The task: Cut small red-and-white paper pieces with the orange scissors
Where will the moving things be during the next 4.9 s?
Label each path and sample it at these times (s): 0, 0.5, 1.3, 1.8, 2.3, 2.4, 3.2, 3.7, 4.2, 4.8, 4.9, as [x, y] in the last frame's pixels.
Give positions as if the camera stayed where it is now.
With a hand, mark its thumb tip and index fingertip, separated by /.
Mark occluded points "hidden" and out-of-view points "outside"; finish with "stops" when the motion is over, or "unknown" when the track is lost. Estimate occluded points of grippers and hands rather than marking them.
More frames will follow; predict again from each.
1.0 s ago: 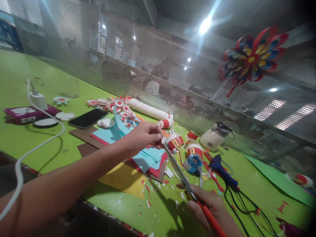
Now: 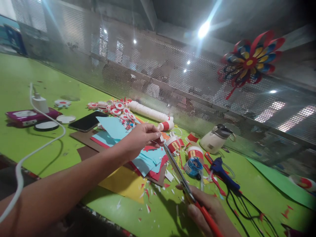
right hand: [187, 204]/[179, 189] [186, 205]/[178, 188] [185, 204]/[180, 187] [184, 205]/[179, 188] [182, 202]/[179, 187] [184, 201]/[179, 186] [183, 202]/[179, 187] [181, 196]/[179, 187] stops

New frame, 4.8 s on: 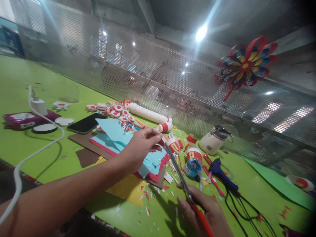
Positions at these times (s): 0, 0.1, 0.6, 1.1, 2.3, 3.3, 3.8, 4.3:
orange-handled scissors: [191, 200] [191, 200] [191, 201] [191, 202] [191, 203] [193, 192] [193, 188] [191, 188]
small red-and-white paper piece: [162, 141] [163, 141] [163, 143] [163, 144] [162, 145] [165, 144] [170, 144] [166, 146]
left hand: [165, 136]/[162, 140] [165, 135]/[162, 139] [167, 139]/[164, 143] [167, 140]/[164, 143] [166, 142]/[163, 144] stops
right hand: [181, 199]/[177, 189] [180, 199]/[177, 190] [180, 200]/[178, 194] [180, 203]/[179, 202] [180, 203]/[178, 200] unknown

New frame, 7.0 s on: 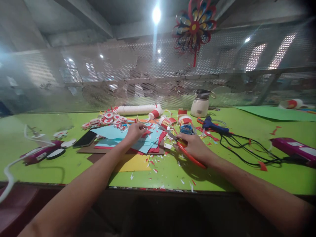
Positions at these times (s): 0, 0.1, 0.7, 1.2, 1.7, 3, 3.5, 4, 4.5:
orange-handled scissors: [179, 143] [179, 143] [178, 144] [178, 145] [177, 142] [180, 127] [176, 123] [175, 128] [178, 126]
small red-and-white paper piece: hidden hidden hidden [141, 136] [143, 131] [168, 127] [166, 125] [166, 130] [167, 128]
left hand: [146, 130]/[147, 129] [144, 128]/[144, 128] [142, 138]/[144, 137] [142, 138]/[142, 138] [143, 132]/[143, 133] [165, 131]/[168, 131] [167, 128]/[169, 128] [166, 132]/[166, 134] [166, 128]/[168, 127]
right hand: [177, 145]/[173, 139] [177, 145]/[173, 139] [178, 146]/[173, 140] [177, 147]/[172, 140] [179, 146]/[173, 140] [170, 132]/[171, 131] [167, 126]/[166, 124] [166, 134]/[165, 128] [169, 127]/[167, 123]

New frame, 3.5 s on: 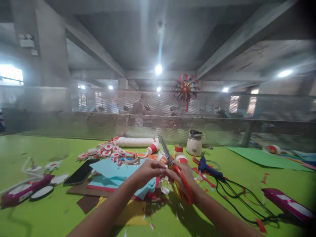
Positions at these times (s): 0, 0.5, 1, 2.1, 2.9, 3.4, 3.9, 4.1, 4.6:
orange-handled scissors: [174, 168] [173, 173] [177, 172] [166, 180] [169, 185] [169, 188] stops
small red-and-white paper piece: [165, 169] [166, 174] [166, 171] [141, 150] [144, 154] stops
left hand: [166, 172]/[168, 171] [165, 176]/[165, 178] [166, 173]/[167, 170] [140, 148]/[140, 150] [144, 151]/[143, 154] stops
right hand: [166, 170]/[165, 167] [165, 179]/[164, 172] [168, 172]/[166, 167] [161, 180]/[162, 185] [162, 188]/[161, 189] stops

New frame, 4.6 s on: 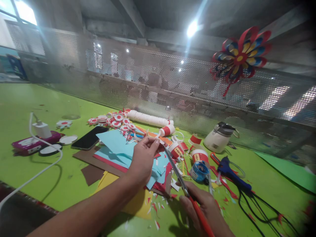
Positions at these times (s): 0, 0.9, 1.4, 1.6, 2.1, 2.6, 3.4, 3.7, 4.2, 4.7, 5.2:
orange-handled scissors: [189, 196] [190, 197] [190, 199] [189, 196] [194, 197] [200, 198] [201, 199] [199, 199] [197, 199] stops
right hand: [181, 195]/[174, 189] [180, 195]/[175, 190] [181, 196]/[175, 191] [180, 194]/[175, 191] [186, 196]/[177, 193] [192, 201]/[181, 192] [191, 200]/[181, 195] [188, 199]/[181, 193] [188, 201]/[182, 192] [187, 198]/[182, 197] [187, 195]/[181, 195]

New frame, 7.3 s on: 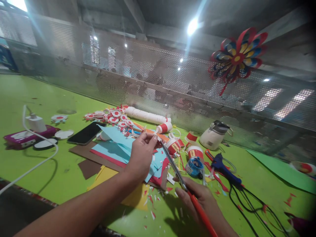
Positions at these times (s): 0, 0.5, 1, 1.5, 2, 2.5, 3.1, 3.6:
orange-handled scissors: [188, 192] [187, 192] [187, 192] [188, 191] [191, 189] [194, 190] stops
right hand: [177, 188]/[173, 191] [177, 188]/[171, 184] [176, 188]/[173, 189] [176, 189]/[173, 187] [183, 188]/[173, 186] [186, 190]/[175, 189] [186, 190]/[176, 189] [183, 193]/[177, 191]

